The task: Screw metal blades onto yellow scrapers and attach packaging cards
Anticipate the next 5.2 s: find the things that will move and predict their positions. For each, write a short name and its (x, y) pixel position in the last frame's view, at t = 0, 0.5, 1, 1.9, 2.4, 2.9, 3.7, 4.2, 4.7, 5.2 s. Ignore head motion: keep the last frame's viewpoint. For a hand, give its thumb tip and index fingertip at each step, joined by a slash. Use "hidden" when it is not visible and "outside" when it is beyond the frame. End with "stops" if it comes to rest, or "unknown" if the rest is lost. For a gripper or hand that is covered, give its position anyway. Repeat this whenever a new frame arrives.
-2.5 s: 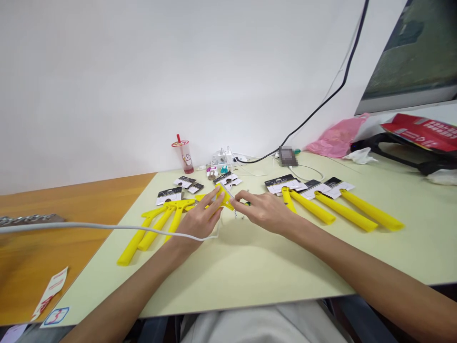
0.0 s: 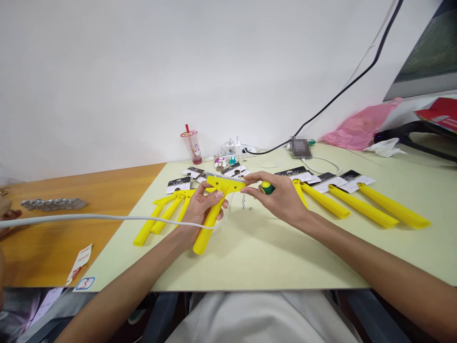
green and yellow screwdriver: (267, 188) (272, 190) (273, 187) (260, 202) (260, 203) (259, 205) (257, 206) (258, 166) (249, 114) (223, 166)
small metal screw: hidden hidden hidden hidden hidden hidden hidden (237, 173) (208, 128) hidden
left hand: (226, 192)/(212, 188) (229, 196)/(219, 188) (229, 197)/(220, 191) (219, 191)/(210, 185) (219, 191)/(210, 186) (220, 191)/(210, 187) (221, 191)/(211, 187) (215, 185)/(207, 182) (217, 187)/(208, 185) (218, 188)/(208, 187)
right hand: (242, 188)/(242, 181) (242, 183)/(246, 189) (243, 185)/(251, 192) (252, 205)/(250, 208) (251, 205)/(254, 207) (253, 205)/(250, 208) (254, 209)/(249, 209) (239, 172)/(240, 174) (211, 128)/(213, 132) (213, 178)/(212, 185)

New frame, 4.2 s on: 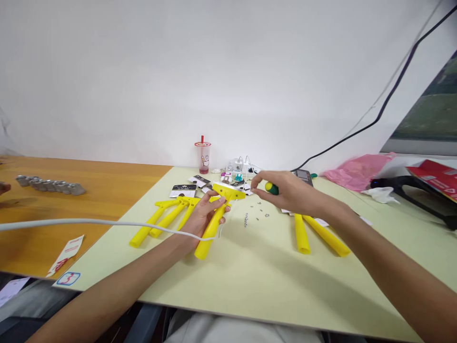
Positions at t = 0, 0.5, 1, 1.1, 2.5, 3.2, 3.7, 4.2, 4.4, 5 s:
green and yellow screwdriver: (272, 189) (284, 145) (240, 182) (240, 183) (235, 178) (234, 180) (243, 154) (227, 163) stops
small metal screw: (251, 191) (244, 148) hidden hidden hidden hidden hidden hidden hidden hidden
left hand: (228, 198)/(219, 194) (230, 200)/(219, 197) (232, 201)/(220, 198) (232, 202)/(220, 198) (236, 205)/(224, 202) (232, 205)/(222, 201) (227, 201)/(217, 199) stops
right hand: (254, 190)/(253, 192) (247, 149)/(246, 152) (229, 191)/(226, 198) (229, 193)/(226, 199) (231, 207)/(227, 192) (226, 204)/(225, 193) (232, 153)/(225, 141) (221, 165)/(223, 153) stops

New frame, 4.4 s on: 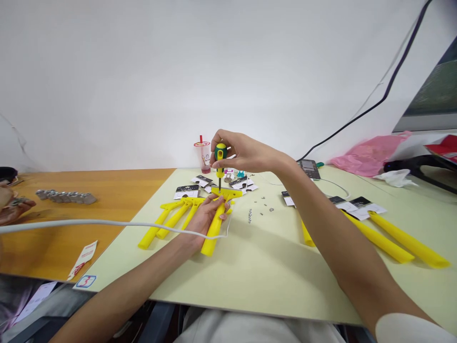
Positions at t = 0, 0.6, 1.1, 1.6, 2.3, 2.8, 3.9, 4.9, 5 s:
right hand: (216, 165)/(215, 154) (215, 165)/(215, 154) (215, 170)/(214, 161) (217, 171)/(210, 167) (219, 174)/(218, 169) (218, 175)/(214, 169) (218, 175)/(214, 170) (212, 173)/(213, 167) (213, 171)/(214, 168)

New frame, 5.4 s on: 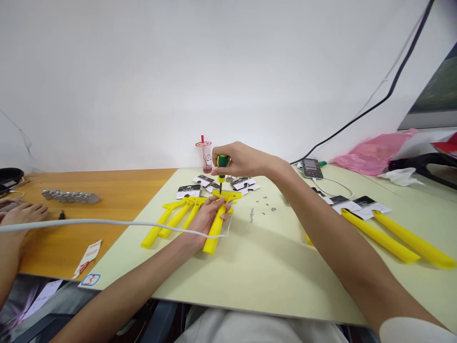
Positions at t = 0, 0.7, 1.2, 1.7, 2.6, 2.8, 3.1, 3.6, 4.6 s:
green and yellow screwdriver: (222, 169) (221, 169) (224, 170) (224, 170) (223, 168) (223, 166) (227, 163) (264, 178) (257, 166)
right hand: (215, 174)/(219, 169) (211, 178)/(222, 167) (211, 178)/(227, 168) (221, 178)/(229, 169) (220, 170)/(218, 164) (221, 166)/(219, 160) (225, 165)/(226, 157) (257, 181)/(260, 169) (253, 164)/(257, 157)

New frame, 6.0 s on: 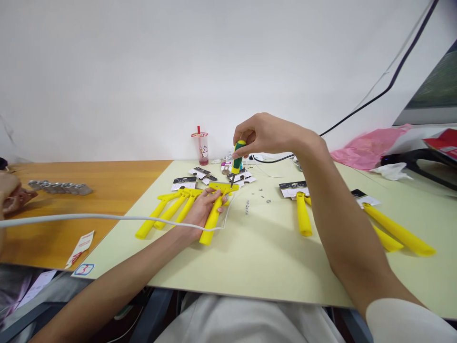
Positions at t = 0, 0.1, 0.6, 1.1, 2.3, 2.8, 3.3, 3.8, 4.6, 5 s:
green and yellow screwdriver: (238, 160) (237, 159) (230, 163) (226, 160) (229, 160) (229, 161) (227, 160) stops
left hand: (224, 191)/(215, 192) (224, 191)/(215, 191) (220, 189)/(209, 188) (218, 188)/(209, 187) stops
right hand: (232, 158)/(238, 148) (230, 158)/(239, 149) (219, 162)/(234, 162) (222, 169)/(223, 163) (221, 165)/(225, 161) (224, 168)/(230, 158) (224, 168)/(224, 160) (223, 165)/(223, 155) (220, 165)/(226, 154) (224, 168)/(220, 159)

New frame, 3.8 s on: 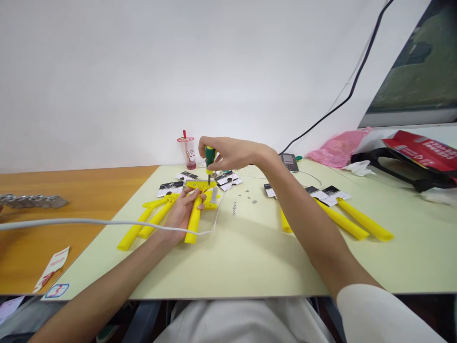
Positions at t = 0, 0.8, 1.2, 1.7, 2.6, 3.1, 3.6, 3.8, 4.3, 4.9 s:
right hand: (206, 169)/(206, 160) (204, 170)/(209, 159) (208, 172)/(204, 164) (199, 179)/(213, 155) (193, 174)/(214, 150) (196, 169)/(198, 154) (214, 174)/(204, 166) (210, 174)/(207, 170) (208, 174)/(214, 162) (204, 177)/(214, 163)

